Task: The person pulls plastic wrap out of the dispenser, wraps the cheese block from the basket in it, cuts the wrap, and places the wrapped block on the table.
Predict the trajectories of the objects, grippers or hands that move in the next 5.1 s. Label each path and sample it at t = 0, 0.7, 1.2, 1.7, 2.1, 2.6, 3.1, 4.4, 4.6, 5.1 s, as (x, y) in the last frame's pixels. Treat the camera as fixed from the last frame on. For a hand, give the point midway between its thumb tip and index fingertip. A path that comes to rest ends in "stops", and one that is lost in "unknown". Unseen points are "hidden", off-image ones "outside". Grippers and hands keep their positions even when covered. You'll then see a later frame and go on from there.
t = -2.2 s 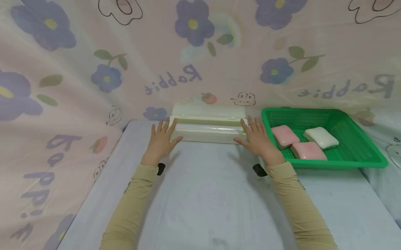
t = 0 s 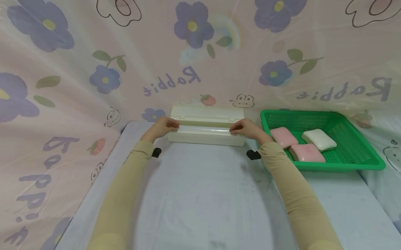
clear plastic wrap sheet: (205, 129) (205, 129) (204, 128) (204, 127) (204, 126) (204, 126) (204, 125) (205, 121) stops
left hand: (179, 127) (180, 127) (177, 121) (178, 123) (177, 123) (175, 121) (174, 120) (168, 111) (167, 110) (164, 111)
right hand: (232, 132) (233, 130) (233, 124) (233, 125) (234, 125) (235, 124) (237, 121) (243, 115) (244, 114) (247, 113)

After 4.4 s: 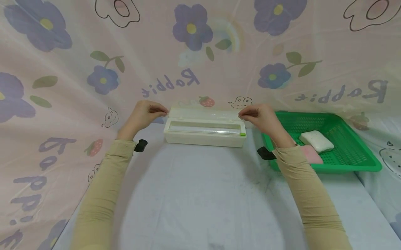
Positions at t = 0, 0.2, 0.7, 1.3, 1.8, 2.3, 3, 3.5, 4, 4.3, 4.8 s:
clear plastic wrap sheet: (204, 124) (204, 123) (203, 123) (203, 123) (202, 126) (201, 140) (203, 164) (204, 169) stops
left hand: (167, 113) (166, 113) (163, 113) (158, 111) (153, 116) (149, 144) (164, 191) stops
right hand: (243, 117) (244, 116) (247, 115) (250, 117) (251, 123) (252, 154) (245, 198) (239, 208) (239, 215) (248, 221) (281, 176)

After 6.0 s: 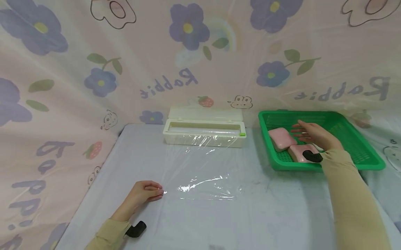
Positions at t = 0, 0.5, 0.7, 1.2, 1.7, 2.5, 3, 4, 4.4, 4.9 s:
pink cheese block: (282, 138) (282, 138) (282, 138) (282, 137) (281, 137) (286, 133) (293, 126) (244, 134) (222, 151) (203, 172)
right hand: (299, 125) (296, 125) (295, 127) (294, 125) (291, 134) (296, 127) (306, 119) (256, 125) (232, 142) (211, 163)

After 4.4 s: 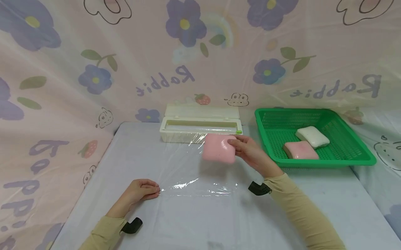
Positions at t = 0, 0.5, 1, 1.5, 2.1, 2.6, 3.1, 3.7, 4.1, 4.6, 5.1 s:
pink cheese block: (219, 149) (200, 169) (198, 174) (198, 172) stops
left hand: (159, 190) (159, 189) (159, 189) (159, 190) (159, 190) (159, 189) (160, 191) (159, 190) (156, 181) (153, 173) (160, 171)
right hand: (229, 140) (209, 161) (206, 165) (206, 164) (210, 163) (220, 166) (234, 192) (233, 192) (234, 186) (233, 178) (231, 178)

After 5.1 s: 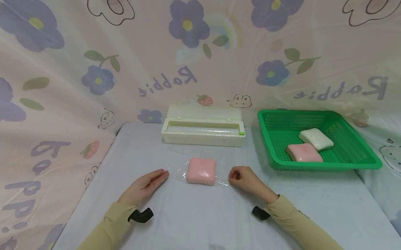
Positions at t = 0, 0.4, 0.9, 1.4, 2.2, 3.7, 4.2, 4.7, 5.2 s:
pink cheese block: (201, 171) (201, 171) (201, 171) (201, 171) (200, 171) (203, 150) (204, 146) stops
clear plastic wrap sheet: (201, 163) (202, 164) (202, 164) (202, 164) (201, 160) (203, 147) stops
left hand: (162, 172) (155, 172) (162, 175) (161, 175) (196, 177) (197, 146) (198, 139) (192, 141) (173, 143)
right hand: (233, 180) (234, 178) (231, 178) (219, 174) (208, 178) (214, 146) (216, 143) (226, 146) (236, 147)

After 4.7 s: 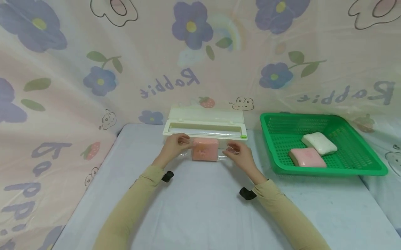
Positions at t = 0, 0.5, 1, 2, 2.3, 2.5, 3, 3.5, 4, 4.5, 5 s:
left hand: (193, 143) (174, 145) (177, 145) (171, 145) (182, 130) (213, 128) (242, 128) (247, 133) (247, 135) (243, 135) (242, 135)
right hand: (227, 148) (237, 149) (237, 147) (241, 148) (248, 146) (249, 141) (244, 136) stops

